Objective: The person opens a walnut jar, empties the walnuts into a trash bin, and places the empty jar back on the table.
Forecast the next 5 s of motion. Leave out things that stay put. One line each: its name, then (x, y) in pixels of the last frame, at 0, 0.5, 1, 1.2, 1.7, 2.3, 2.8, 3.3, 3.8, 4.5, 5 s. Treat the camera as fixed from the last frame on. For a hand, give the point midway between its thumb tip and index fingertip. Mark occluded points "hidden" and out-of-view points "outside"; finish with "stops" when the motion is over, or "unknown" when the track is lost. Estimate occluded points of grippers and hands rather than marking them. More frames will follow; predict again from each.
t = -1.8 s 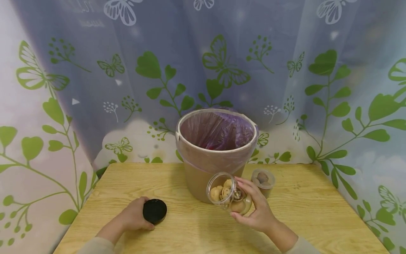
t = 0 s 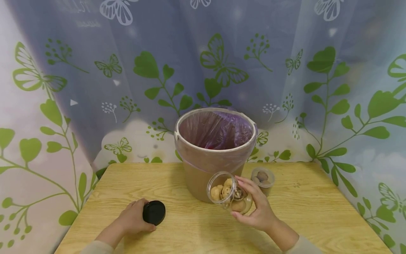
clear plastic jar: (230, 193) (231, 193) (231, 192) (232, 192) (233, 192) (235, 192) (236, 193) (236, 193) (236, 192) (239, 191) (245, 187)
bunch of light brown walnuts: (229, 194) (230, 194) (230, 194) (231, 194) (232, 194) (234, 194) (235, 194) (235, 193) (236, 193) (237, 191) (243, 188)
left hand: (156, 210) (157, 207) (162, 193) (164, 186) (170, 172) (178, 158) (183, 147) (187, 137) (189, 132) stops
right hand: (233, 192) (234, 192) (234, 191) (235, 191) (236, 191) (237, 191) (238, 192) (239, 191) (240, 191) (242, 189) (248, 186)

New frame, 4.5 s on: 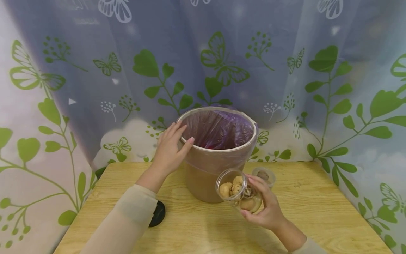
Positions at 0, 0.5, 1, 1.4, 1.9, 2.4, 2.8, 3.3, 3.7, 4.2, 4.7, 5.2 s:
clear plastic jar: (239, 191) (245, 188) (252, 182) (257, 177) (265, 166) (271, 151) (274, 142) (272, 133) (268, 128) (264, 124) (261, 123) (258, 122)
bunch of light brown walnuts: (238, 192) (244, 188) (251, 183) (256, 178) (263, 167) (269, 152) (271, 143) (268, 135) (266, 129) (261, 126) (258, 124) (254, 124)
right hand: (242, 190) (249, 187) (256, 181) (260, 177) (268, 166) (273, 152) (275, 143) (271, 133) (266, 129) (261, 125) (256, 123) (253, 124)

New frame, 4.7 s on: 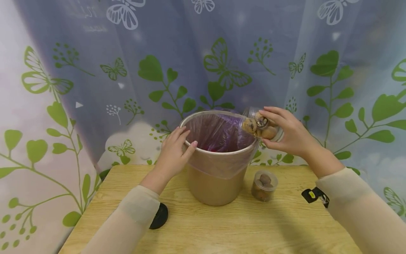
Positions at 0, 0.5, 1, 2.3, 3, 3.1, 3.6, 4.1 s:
bunch of light brown walnuts: (260, 127) (257, 127) (255, 128) (250, 128) (256, 122) (253, 131) (256, 129) (256, 124)

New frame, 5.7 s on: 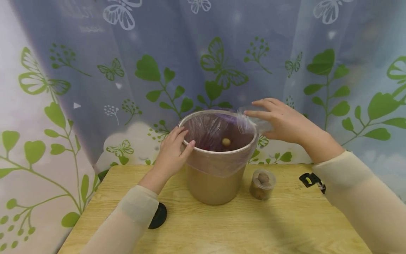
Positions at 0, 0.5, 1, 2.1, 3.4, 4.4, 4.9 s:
clear plastic jar: (255, 121) (257, 123) (258, 123) (260, 123) (272, 127) (278, 141) (278, 148)
bunch of light brown walnuts: (237, 130) (221, 149) stops
right hand: (252, 125) (253, 127) (254, 127) (255, 128) (262, 132) (272, 143) (275, 150)

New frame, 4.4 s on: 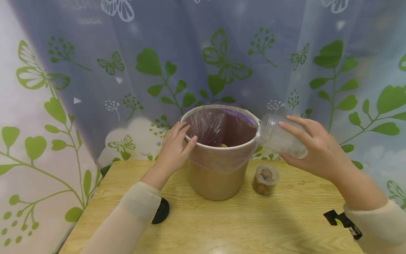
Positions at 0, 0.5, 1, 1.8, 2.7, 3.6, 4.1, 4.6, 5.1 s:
clear plastic jar: (284, 137) (284, 144) (282, 153) (270, 165) (257, 181) (246, 194) (239, 198) (236, 200) (233, 201)
right hand: (277, 139) (280, 146) (280, 154) (272, 165) (259, 179) (247, 190) (240, 193) (236, 195) (234, 196)

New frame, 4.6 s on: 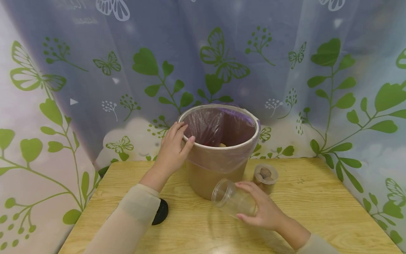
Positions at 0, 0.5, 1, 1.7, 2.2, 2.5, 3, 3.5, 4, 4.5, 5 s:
clear plastic jar: (235, 200) (232, 201) (228, 204) (223, 206) (220, 206) (222, 206) (224, 206) (224, 207) (224, 207) (222, 206) (220, 206)
right hand: (234, 195) (232, 196) (229, 199) (224, 201) (221, 200) (223, 200) stops

